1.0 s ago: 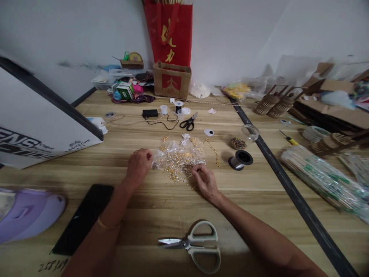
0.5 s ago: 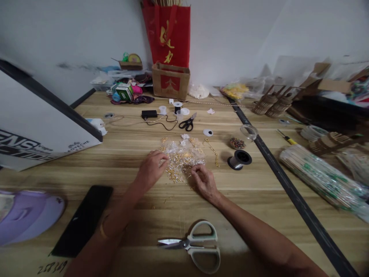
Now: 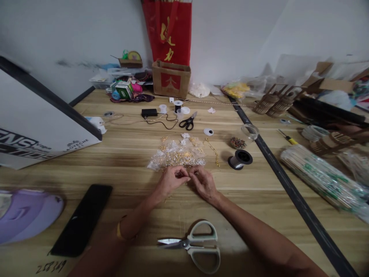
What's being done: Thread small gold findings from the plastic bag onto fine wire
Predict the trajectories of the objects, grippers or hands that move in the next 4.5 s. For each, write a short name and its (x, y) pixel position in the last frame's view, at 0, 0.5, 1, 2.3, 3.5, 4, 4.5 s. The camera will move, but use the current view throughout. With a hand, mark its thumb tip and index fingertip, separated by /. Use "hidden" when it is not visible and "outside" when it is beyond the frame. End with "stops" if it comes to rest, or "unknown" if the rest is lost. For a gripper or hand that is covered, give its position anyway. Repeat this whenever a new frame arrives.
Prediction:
fine wire with gold findings: (189, 177) (187, 176) (185, 175) (194, 186) (193, 183) (193, 186) (192, 197)
left hand: (189, 178)/(188, 178) (187, 178)/(186, 175) (184, 174)/(186, 173) (191, 188)/(195, 192) (195, 183)/(192, 183) (194, 185)/(193, 185) (194, 193)/(192, 193)
right hand: (191, 174)/(190, 176) (191, 175)/(190, 176) (191, 175)/(190, 177) (200, 163)/(201, 168) (194, 172)/(193, 175) (192, 174)/(192, 176) (203, 181)/(202, 184)

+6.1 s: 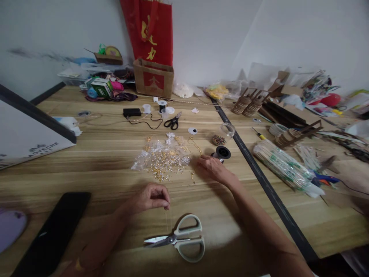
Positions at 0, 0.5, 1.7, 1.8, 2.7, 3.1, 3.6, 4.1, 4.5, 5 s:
short gold beaded strand: (192, 178) (192, 178) (192, 178) (192, 178) (192, 178) (185, 185) (187, 183) stops
fine wire with gold findings: (168, 208) (167, 208) (163, 217) (162, 218) (154, 222) (154, 224) (155, 223) stops
left hand: (169, 205)/(166, 205) (168, 204)/(167, 205) (164, 213)/(163, 212) (163, 216)/(162, 214) (156, 223)/(155, 221) (155, 225)/(154, 224) (155, 224)/(154, 224) (157, 225)/(155, 223) (157, 223)/(155, 221) (156, 223)/(154, 220)
right hand: (201, 166)/(200, 168) (202, 176)/(203, 180) (222, 163)/(215, 149) (224, 163)/(215, 149) (219, 161)/(219, 153) (206, 182)/(201, 183) (205, 187)/(205, 190) (202, 187)/(201, 188) (203, 187)/(202, 190) (202, 194)/(201, 198)

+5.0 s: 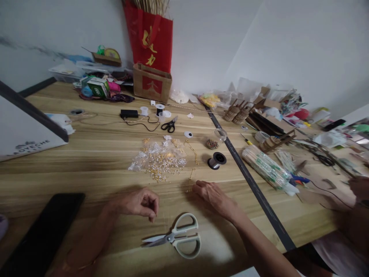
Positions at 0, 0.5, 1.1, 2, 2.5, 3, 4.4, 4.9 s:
fine wire with gold findings: (155, 218) (153, 218) (152, 217) (153, 217) (158, 211) (166, 203) (161, 198) (169, 188)
left hand: (157, 219)/(154, 217) (152, 218)/(151, 217) (153, 215)/(152, 215) (154, 217)/(152, 216) (159, 210)/(157, 210) (163, 199)/(161, 200) (161, 195)/(160, 196) (169, 190)/(167, 190)
right hand: (198, 192)/(197, 197) (191, 199)/(194, 203) (188, 203)/(187, 202) (217, 161)/(214, 150) (195, 174)/(191, 170) (171, 202)/(168, 200) (184, 179)/(183, 182) (172, 186)/(167, 185)

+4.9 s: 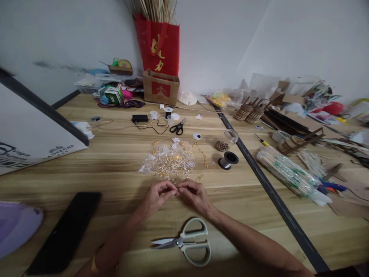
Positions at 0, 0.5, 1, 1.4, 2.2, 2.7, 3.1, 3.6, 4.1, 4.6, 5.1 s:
fine wire with gold findings: (177, 191) (179, 194) (180, 196) (176, 191) (177, 191) (177, 195) (176, 193) (176, 193) (175, 192) (177, 196) (177, 199)
left hand: (177, 193)/(175, 193) (180, 196)/(179, 197) (182, 198)/(179, 200) (175, 191)/(173, 192) (178, 190)/(177, 190) (180, 194)/(175, 194) (179, 191)/(175, 193) (178, 191)/(174, 193) (174, 187)/(171, 188) (172, 181)/(173, 182) (168, 178)/(176, 176)
right hand: (179, 189)/(175, 188) (179, 190)/(176, 189) (180, 190)/(179, 192) (180, 190)/(179, 194) (178, 191)/(177, 195) (177, 194)/(177, 197) (177, 195)/(177, 195) (177, 193)/(178, 195) (178, 192)/(179, 195) (178, 197)/(180, 199) (177, 198)/(179, 201)

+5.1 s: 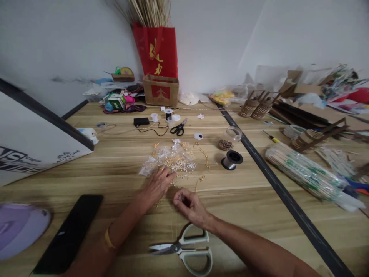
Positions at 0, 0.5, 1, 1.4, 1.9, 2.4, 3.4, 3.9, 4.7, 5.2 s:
fine wire with gold findings: (174, 202) (173, 201) (173, 204) (171, 208) (169, 212) stops
left hand: (167, 180)/(175, 178) (169, 179)/(171, 182) (172, 177)/(173, 179) (171, 177)/(174, 178) (172, 177)/(174, 178) (171, 177)/(173, 178) (183, 202)/(194, 197) (183, 200)/(195, 195) (182, 196)/(191, 193) (182, 196)/(192, 193)
right hand: (173, 201)/(176, 204) (172, 199)/(175, 204) (174, 204)/(175, 209) (173, 211)/(173, 215) (172, 215)/(171, 218) stops

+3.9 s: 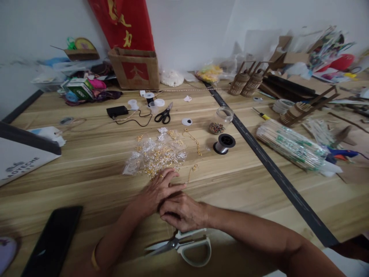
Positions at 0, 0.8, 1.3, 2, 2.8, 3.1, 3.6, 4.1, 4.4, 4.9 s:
left hand: (176, 195)/(187, 188) (174, 191)/(183, 187) (173, 191)/(185, 187) (172, 185)/(180, 184) (163, 172)/(167, 167) (170, 179)/(177, 169) (168, 176)/(174, 168) (168, 169)/(171, 171) (169, 169)/(170, 173) (166, 164)/(166, 167)

